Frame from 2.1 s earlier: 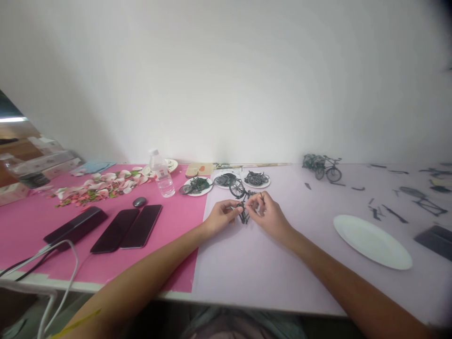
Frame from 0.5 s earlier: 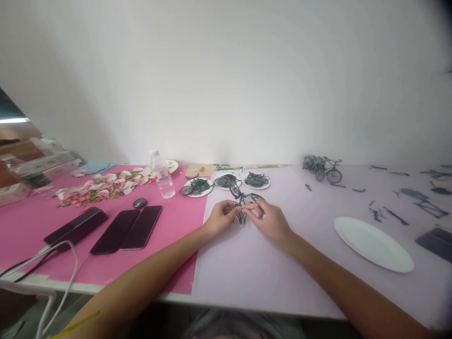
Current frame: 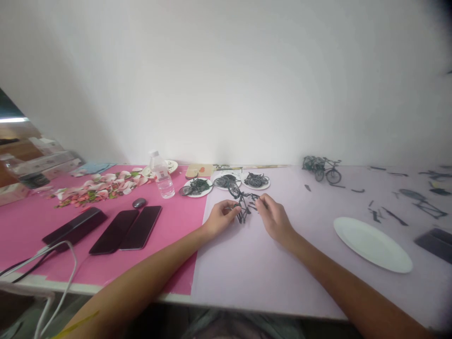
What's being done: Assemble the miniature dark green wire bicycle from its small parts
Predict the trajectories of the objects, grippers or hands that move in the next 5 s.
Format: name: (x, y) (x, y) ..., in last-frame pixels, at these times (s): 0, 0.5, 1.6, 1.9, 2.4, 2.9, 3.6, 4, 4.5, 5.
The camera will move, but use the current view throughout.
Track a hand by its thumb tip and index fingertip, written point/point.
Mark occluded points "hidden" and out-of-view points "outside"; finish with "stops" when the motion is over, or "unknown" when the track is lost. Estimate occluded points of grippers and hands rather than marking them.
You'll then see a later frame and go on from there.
right hand: (256, 201)/(263, 211) (255, 201)/(257, 205) (249, 205)/(250, 208) (251, 207)/(252, 207) (252, 202)/(258, 214) (250, 205)/(253, 210) stops

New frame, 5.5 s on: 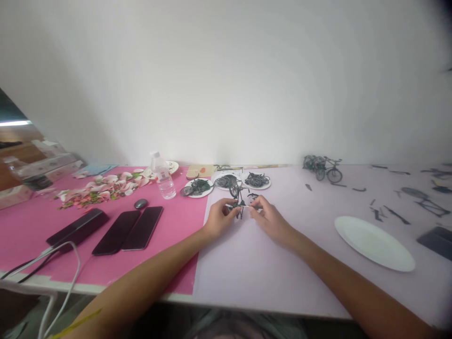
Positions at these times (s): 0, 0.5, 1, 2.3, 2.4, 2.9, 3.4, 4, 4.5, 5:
right hand: (250, 207)/(252, 208) (250, 207)/(253, 209) (252, 204)/(257, 218) (252, 204)/(258, 217) (252, 203)/(258, 217) (257, 199)/(254, 212) (246, 210)/(250, 206) (245, 211)/(251, 210) stops

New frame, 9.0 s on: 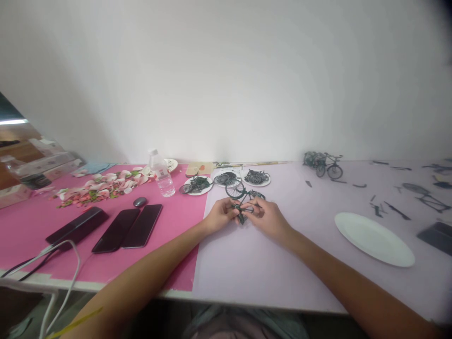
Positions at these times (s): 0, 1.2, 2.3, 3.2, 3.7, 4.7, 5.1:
left hand: (242, 210)/(240, 206) (240, 203)/(236, 198) stops
right hand: (245, 212)/(246, 210) (251, 200)/(251, 201) (250, 203)/(249, 204) (250, 204)/(246, 201) (250, 204)/(248, 204) (252, 201)/(254, 212) (250, 204)/(251, 205)

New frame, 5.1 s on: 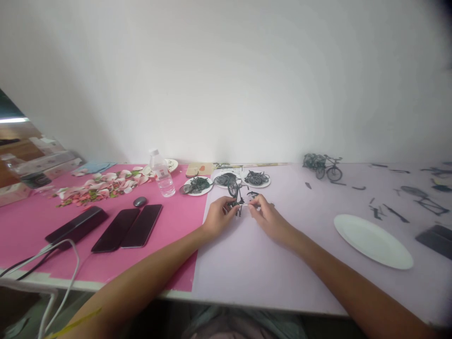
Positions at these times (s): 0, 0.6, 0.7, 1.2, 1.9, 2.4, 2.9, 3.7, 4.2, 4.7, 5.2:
left hand: (239, 206)/(236, 200) (240, 207)/(236, 202) (241, 208)/(237, 203) (239, 204)/(236, 199) (236, 200)/(232, 196) (233, 196)/(229, 193) (237, 202)/(234, 201) (237, 203)/(237, 199) (233, 201)/(234, 200) (243, 210)/(242, 206) (235, 205)/(236, 201)
right hand: (250, 205)/(251, 206) (250, 202)/(259, 217) (250, 202)/(259, 217) (252, 200)/(255, 209) (249, 207)/(251, 209) (244, 201)/(241, 202) (247, 205)/(246, 207) (246, 207)/(247, 210) (245, 209)/(246, 211) (243, 213)/(245, 216) (250, 208)/(247, 208)

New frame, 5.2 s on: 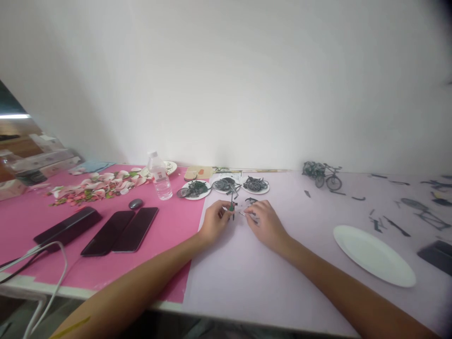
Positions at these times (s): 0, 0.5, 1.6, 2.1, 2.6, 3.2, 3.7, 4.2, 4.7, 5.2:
right hand: (248, 215)/(245, 215) (249, 212)/(248, 215) (248, 210)/(244, 208) (250, 210)/(245, 209) (247, 212)/(245, 210) (250, 211)/(246, 206) stops

